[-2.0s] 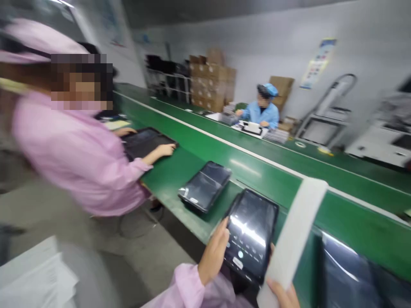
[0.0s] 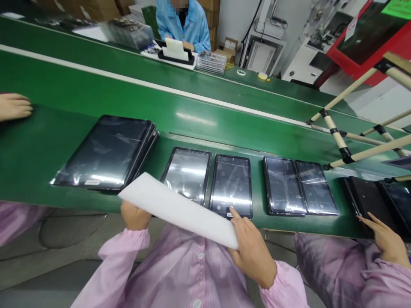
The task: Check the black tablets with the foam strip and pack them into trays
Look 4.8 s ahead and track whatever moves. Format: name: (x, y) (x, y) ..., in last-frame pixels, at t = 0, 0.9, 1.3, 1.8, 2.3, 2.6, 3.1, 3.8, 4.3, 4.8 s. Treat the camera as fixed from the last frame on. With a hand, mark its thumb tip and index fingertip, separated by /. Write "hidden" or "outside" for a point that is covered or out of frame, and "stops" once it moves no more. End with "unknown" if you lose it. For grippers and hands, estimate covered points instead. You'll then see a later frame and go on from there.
white foam strip: (180, 211) (273, 169) (267, 161) (227, 179) (216, 186) (253, 174) (276, 171) (293, 174) (297, 174) (298, 172)
left hand: (150, 193)/(146, 189) (161, 198)/(150, 178) (175, 212)/(150, 184) (176, 212)/(150, 185) (176, 213)/(150, 185) (174, 213)/(151, 186) (230, 205)/(241, 194) (220, 207)/(233, 199) (223, 211)/(238, 205) (227, 212)/(240, 204)
right hand: (236, 242)/(228, 227) (256, 199)/(258, 190) (253, 206)/(254, 192) (247, 219)/(240, 206) (243, 224)/(235, 209) (255, 218)/(252, 202) (257, 210)/(259, 203) (262, 214)/(261, 210) (262, 214)/(261, 209) (258, 215)/(262, 207)

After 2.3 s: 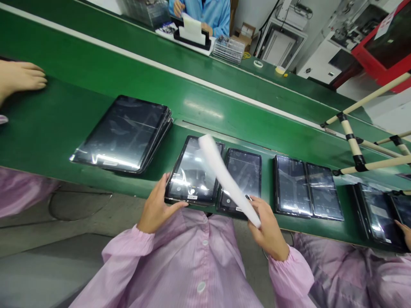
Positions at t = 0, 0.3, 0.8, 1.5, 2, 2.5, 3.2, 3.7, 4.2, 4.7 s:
white foam strip: (228, 180) (267, 172) (289, 172) (306, 177) (311, 177) (312, 175) (306, 173) stops
left hand: (187, 201)/(164, 172) (186, 201)/(165, 173) (241, 199)/(252, 190) (231, 201)/(244, 195) (234, 205)/(249, 201) (237, 206)/(250, 200) (233, 207)/(245, 203) (224, 207)/(233, 201) (224, 207)/(235, 202) (230, 207)/(240, 201)
right hand: (253, 219)/(246, 204) (264, 215)/(262, 200) (267, 207)/(267, 201) (271, 212)/(269, 208) (270, 212)/(269, 207) (267, 213)/(270, 205) (267, 213)/(267, 207) stops

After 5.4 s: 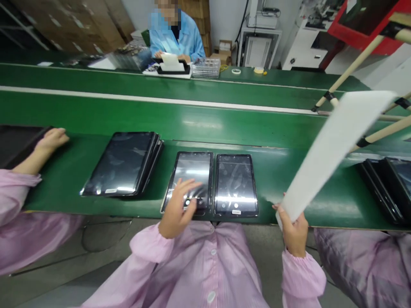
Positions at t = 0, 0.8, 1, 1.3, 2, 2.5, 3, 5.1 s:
white foam strip: (329, 154) (222, 187) (214, 163) (218, 153) (193, 142) (207, 159) (205, 151) (209, 171)
left hand: (192, 198)/(198, 184) (167, 188)/(171, 187) (155, 164)/(159, 163) (95, 148)/(106, 142) (131, 173)/(135, 170) (151, 173)/(153, 168) (158, 168)/(160, 165) (163, 186)/(158, 177)
right hand: (279, 207)/(278, 204) (298, 177)/(303, 167) (277, 159)/(284, 151) (328, 154)/(333, 145) (253, 202)/(258, 191) (266, 191)/(267, 184) (270, 179)/(265, 171) unknown

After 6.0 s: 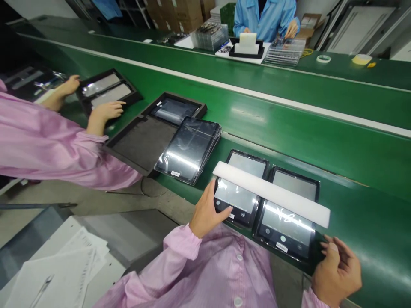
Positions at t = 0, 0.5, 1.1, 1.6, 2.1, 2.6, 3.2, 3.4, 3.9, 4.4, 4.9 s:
white foam strip: (270, 192) (270, 192) (270, 192) (270, 192) (270, 192) (270, 192) (260, 190) (263, 191) (262, 190) (263, 189) (312, 181)
left hand: (228, 207)/(213, 179) (212, 188)/(210, 174) (210, 189)/(209, 175) (212, 189)/(210, 175) (228, 225)/(235, 215) (229, 225)/(238, 214) (214, 207)/(208, 184) (212, 203)/(208, 183) (212, 199)/(209, 181) (216, 209)/(216, 193) (236, 232)/(246, 223)
right hand: (330, 242)/(335, 237) (333, 244)/(331, 239) (329, 242)/(328, 238) (326, 244)/(326, 237) (293, 239)/(318, 228) (307, 247)/(318, 234) (306, 216)/(305, 195) (307, 228)/(316, 204) (318, 245)/(346, 225) (281, 205)/(282, 186) (330, 224)/(346, 209)

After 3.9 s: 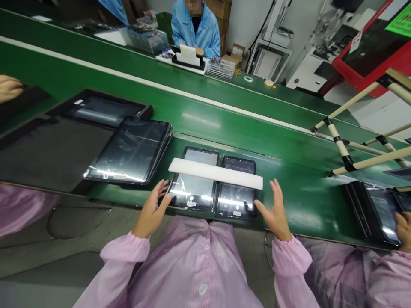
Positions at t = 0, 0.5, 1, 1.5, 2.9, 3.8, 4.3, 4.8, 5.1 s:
white foam strip: (216, 174) (216, 173) (244, 155) (276, 195) (271, 212) (210, 186) (174, 170) (184, 162) (230, 175)
black tablet with fox wallpaper: (128, 151) (128, 151) (128, 151) (128, 151) (128, 151) (128, 151) (133, 150) (154, 159) (203, 182)
stack of black tablets: (161, 155) (161, 155) (161, 155) (161, 155) (161, 155) (161, 155) (155, 167) (155, 186) (175, 192)
left hand: (170, 193)/(164, 179) (175, 201)/(173, 186) (198, 214)/(205, 202) (188, 206)/(194, 194) (174, 179)/(171, 167) (241, 191)/(241, 175) (88, 173)/(96, 169) (127, 180)/(126, 172) (180, 204)/(174, 191)
right hand: (256, 198)/(268, 180) (232, 181)/(230, 166) (258, 180)/(265, 168) (282, 201)/(277, 195) (276, 215)/(273, 208) unknown

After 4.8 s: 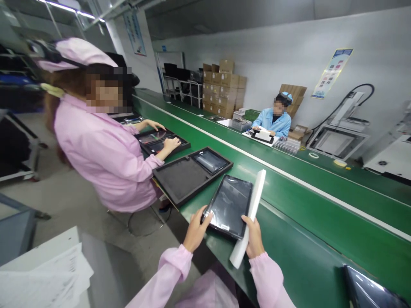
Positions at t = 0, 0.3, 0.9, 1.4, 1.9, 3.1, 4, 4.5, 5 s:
white foam strip: (250, 218) (295, 259) (345, 282) outside outside (327, 244) outside (269, 278) outside
black tablet with fox wallpaper: (229, 205) (262, 249) (288, 270) outside (324, 304) (320, 296) stops
stack of black tablets: (223, 229) (237, 245) (247, 243) (266, 253) (265, 254) (262, 251) stops
left hand: (210, 214)/(208, 206) (238, 262)/(234, 243) (268, 295)/(267, 246) (254, 246)/(251, 225) (264, 248)/(266, 229) (296, 241)/(299, 227) (243, 241)/(240, 230) (254, 240)/(262, 236) (242, 234)/(239, 224)
right hand: (243, 216)/(245, 214) (283, 267)/(283, 266) (321, 302)/(322, 284) outside outside (330, 282)/(339, 275) outside outside outside

